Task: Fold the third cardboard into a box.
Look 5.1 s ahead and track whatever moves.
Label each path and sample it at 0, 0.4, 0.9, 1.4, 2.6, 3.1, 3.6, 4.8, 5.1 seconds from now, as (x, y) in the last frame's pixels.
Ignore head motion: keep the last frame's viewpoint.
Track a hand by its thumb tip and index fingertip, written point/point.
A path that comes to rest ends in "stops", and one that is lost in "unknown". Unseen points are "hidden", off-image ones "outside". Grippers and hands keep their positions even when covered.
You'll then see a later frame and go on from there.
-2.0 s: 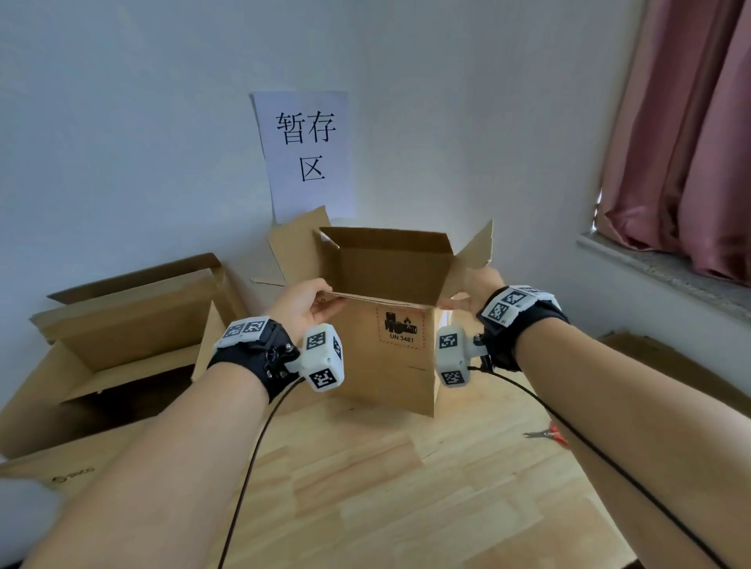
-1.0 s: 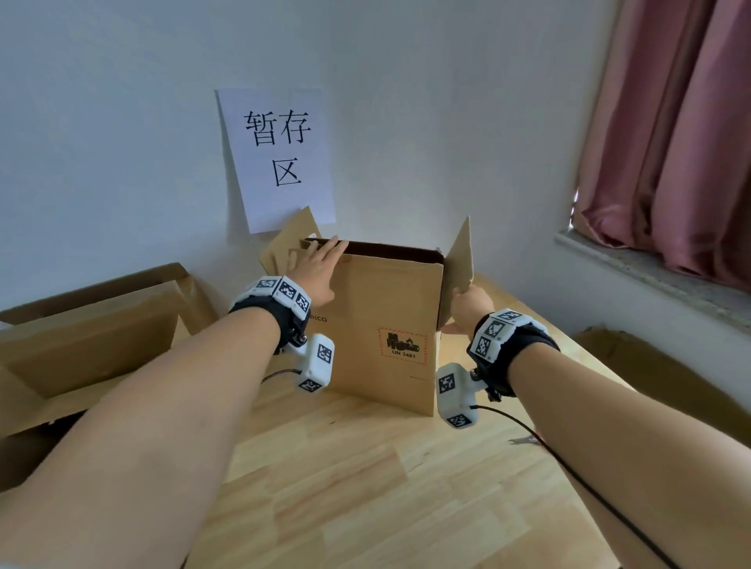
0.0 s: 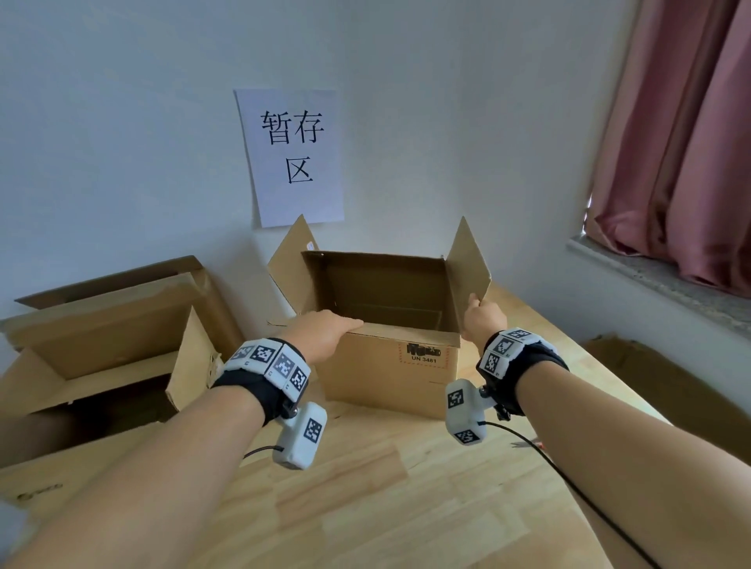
brown cardboard box: (383, 328) (379, 331) (387, 330) (396, 324) (417, 311) (402, 313) (396, 338) (393, 330) (396, 332)
left hand: (331, 333)/(365, 321) (327, 377)/(362, 334) (344, 343)/(367, 337) (402, 279)/(399, 265) (439, 308)/(421, 303) (384, 302)/(424, 312) (389, 364)/(411, 344) (385, 373)/(395, 332) (377, 372)/(393, 337)
right hand: (473, 298)/(471, 310) (466, 304)/(460, 313) (452, 326)/(459, 336) (450, 323)/(459, 308) (482, 317)/(461, 276) (469, 312)/(468, 304) (468, 319)/(465, 326) (471, 284)/(465, 291) (468, 271)/(469, 280)

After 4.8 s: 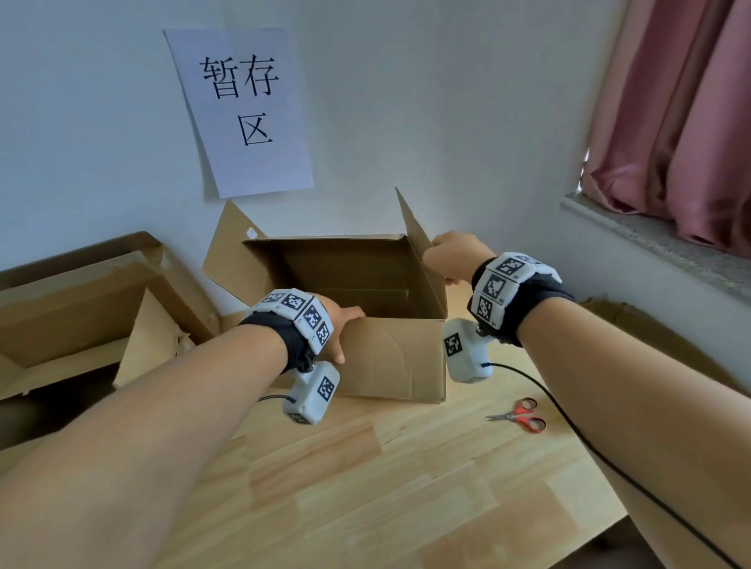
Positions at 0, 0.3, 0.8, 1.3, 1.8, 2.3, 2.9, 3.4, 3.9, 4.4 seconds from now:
brown cardboard box: (352, 314) (356, 315) (353, 316) (367, 308) (369, 306) (353, 318) (348, 327) (348, 342) (342, 334) (339, 318)
left hand: (344, 361)/(359, 314) (336, 360)/(357, 319) (342, 275)/(351, 269) (346, 220)/(372, 188) (354, 232)/(374, 207) (378, 343)/(390, 293) (341, 311)/(384, 315) (312, 326)/(338, 340) (290, 307)/(317, 330) (254, 299)/(307, 316)
right hand: (436, 262)/(431, 269) (434, 247)/(434, 257) (421, 261)/(422, 269) (433, 260)/(415, 226) (379, 280)/(379, 248) (419, 315)/(402, 285) (437, 314)/(408, 291) (435, 339)/(424, 322) (420, 306)/(428, 283) (396, 267)/(414, 250)

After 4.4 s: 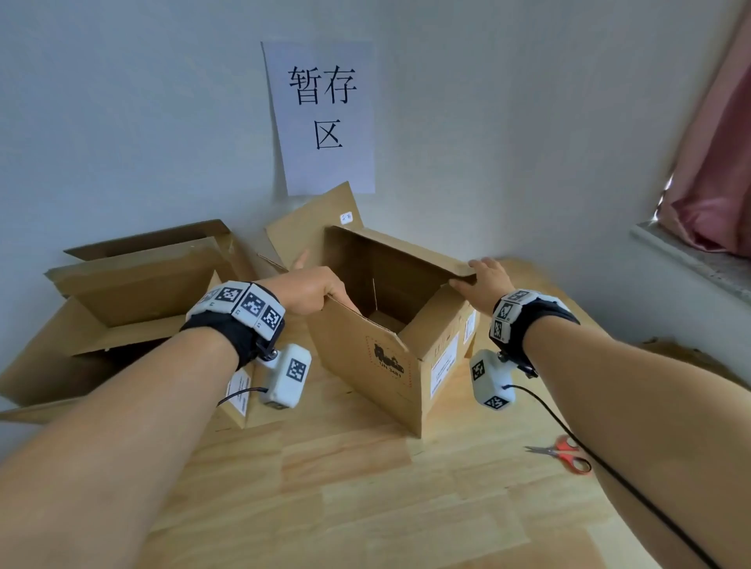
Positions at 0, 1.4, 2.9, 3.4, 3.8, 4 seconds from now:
brown cardboard box: (390, 323) (395, 314) (402, 317) (404, 310) stops
left hand: (313, 294)/(361, 316) (325, 262)/(339, 249) (406, 317)/(407, 293) (387, 296)/(374, 272) (365, 268)/(335, 254) (370, 265)/(334, 259)
right hand: (452, 279)/(471, 264) (507, 241)/(513, 258) (467, 301)/(459, 292) (453, 300)/(489, 295) (456, 306)/(468, 310) (460, 309)/(468, 307)

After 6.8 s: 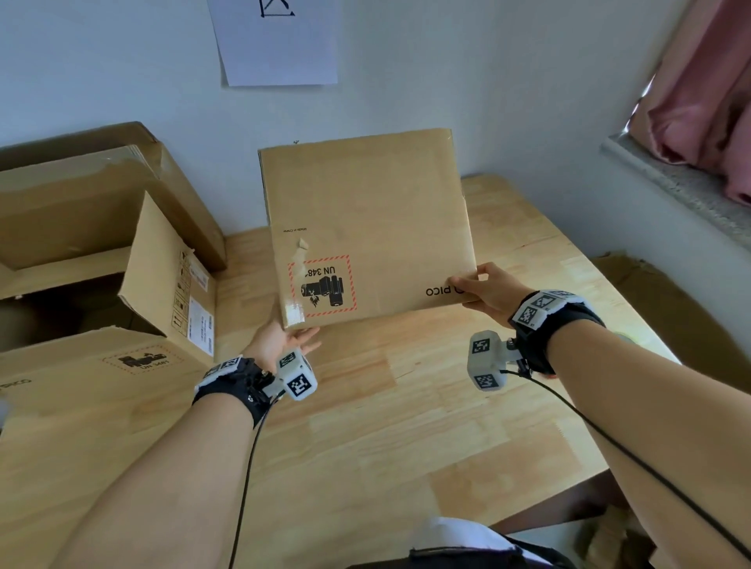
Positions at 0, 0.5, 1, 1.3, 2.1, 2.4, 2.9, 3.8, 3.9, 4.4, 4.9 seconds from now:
brown cardboard box: (368, 226) (377, 257) (392, 294) (396, 302) (391, 302) (389, 305) (389, 301) (384, 306) (378, 307) (371, 311) (372, 307)
left hand: (286, 322)/(303, 325) (301, 339)/(310, 316) (294, 328)/(301, 327) (270, 247)/(275, 263) (362, 306)/(329, 264) (347, 320)/(341, 305) (346, 353)/(340, 352) (359, 338)/(375, 323) (333, 330)/(352, 330) (295, 316)/(314, 341) (307, 315)/(323, 335)
right hand: (449, 282)/(464, 276) (463, 307)/(477, 299) (495, 324)/(489, 313) (539, 243)/(509, 253) (501, 268)/(485, 245) (498, 266)/(486, 244) (500, 263)/(488, 243) (473, 282)/(470, 269) (456, 278)/(449, 286) (427, 319)/(409, 299) (462, 337)/(418, 312)

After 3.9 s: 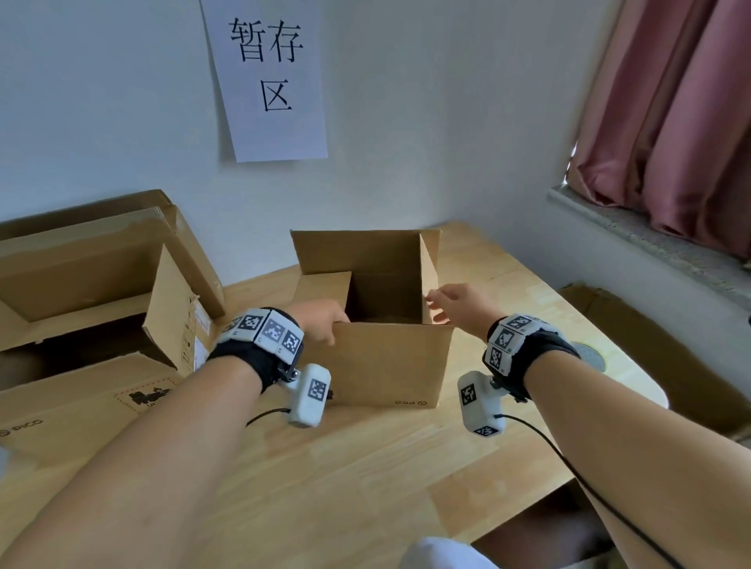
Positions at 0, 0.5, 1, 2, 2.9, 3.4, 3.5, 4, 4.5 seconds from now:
brown cardboard box: (370, 320) (363, 325) (364, 323) (365, 324) (360, 333) (362, 327) stops
left hand: (333, 341)/(348, 342) (300, 331)/(317, 352) (310, 330)/(325, 343) (335, 337)/(335, 313) (318, 331)/(298, 290) (318, 326)/(301, 296) (320, 330)/(300, 302) (323, 337)/(303, 312) (323, 338)/(305, 311)
right hand: (431, 292)/(427, 301) (411, 329)/(395, 314) (443, 346)/(403, 329) (462, 277)/(460, 277) (427, 318)/(429, 319) (430, 315)/(431, 316) (432, 310)/(435, 304) (435, 306)/(433, 292) (408, 325)/(412, 301)

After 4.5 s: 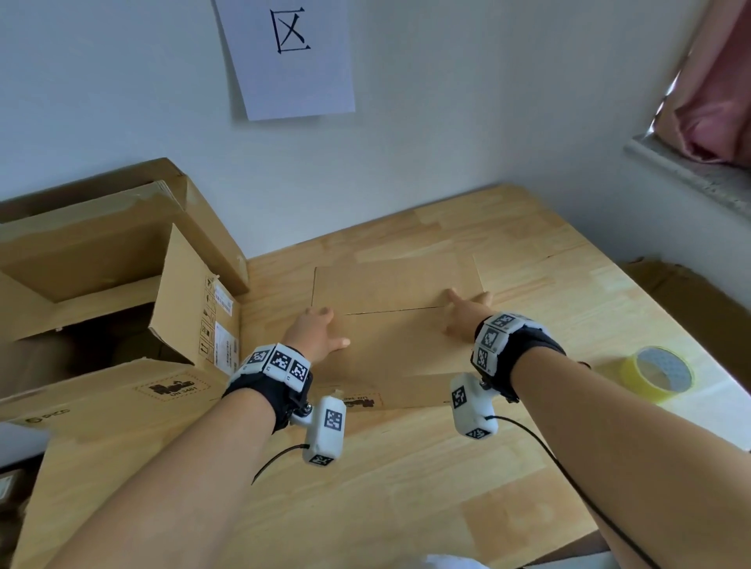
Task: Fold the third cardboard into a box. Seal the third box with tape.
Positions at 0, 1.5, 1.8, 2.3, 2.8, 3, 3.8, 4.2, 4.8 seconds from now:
brown cardboard box: (397, 328) (426, 322) (428, 320) (417, 322) (405, 329) (401, 328) (391, 332) stops
yellowish tape roll: (657, 373) (657, 373) (643, 371) (544, 279) (459, 287) (459, 289) (410, 293) (390, 292) (388, 291)
left hand: (348, 338)/(329, 304) (478, 335)/(473, 283) (477, 335)/(473, 283) (468, 332)/(463, 283) (416, 328)/(402, 295) (399, 329)/(405, 296) (354, 331)/(357, 298) (343, 309)/(351, 286) (352, 269)/(378, 264)
right hand: (446, 324)/(453, 292) (621, 372)/(622, 360) (624, 370)/(618, 366) (575, 271)/(556, 267) (479, 271)/(483, 291) (483, 270)/(492, 293) (420, 273)/(417, 287) (404, 289)/(396, 289) (403, 287)/(396, 287)

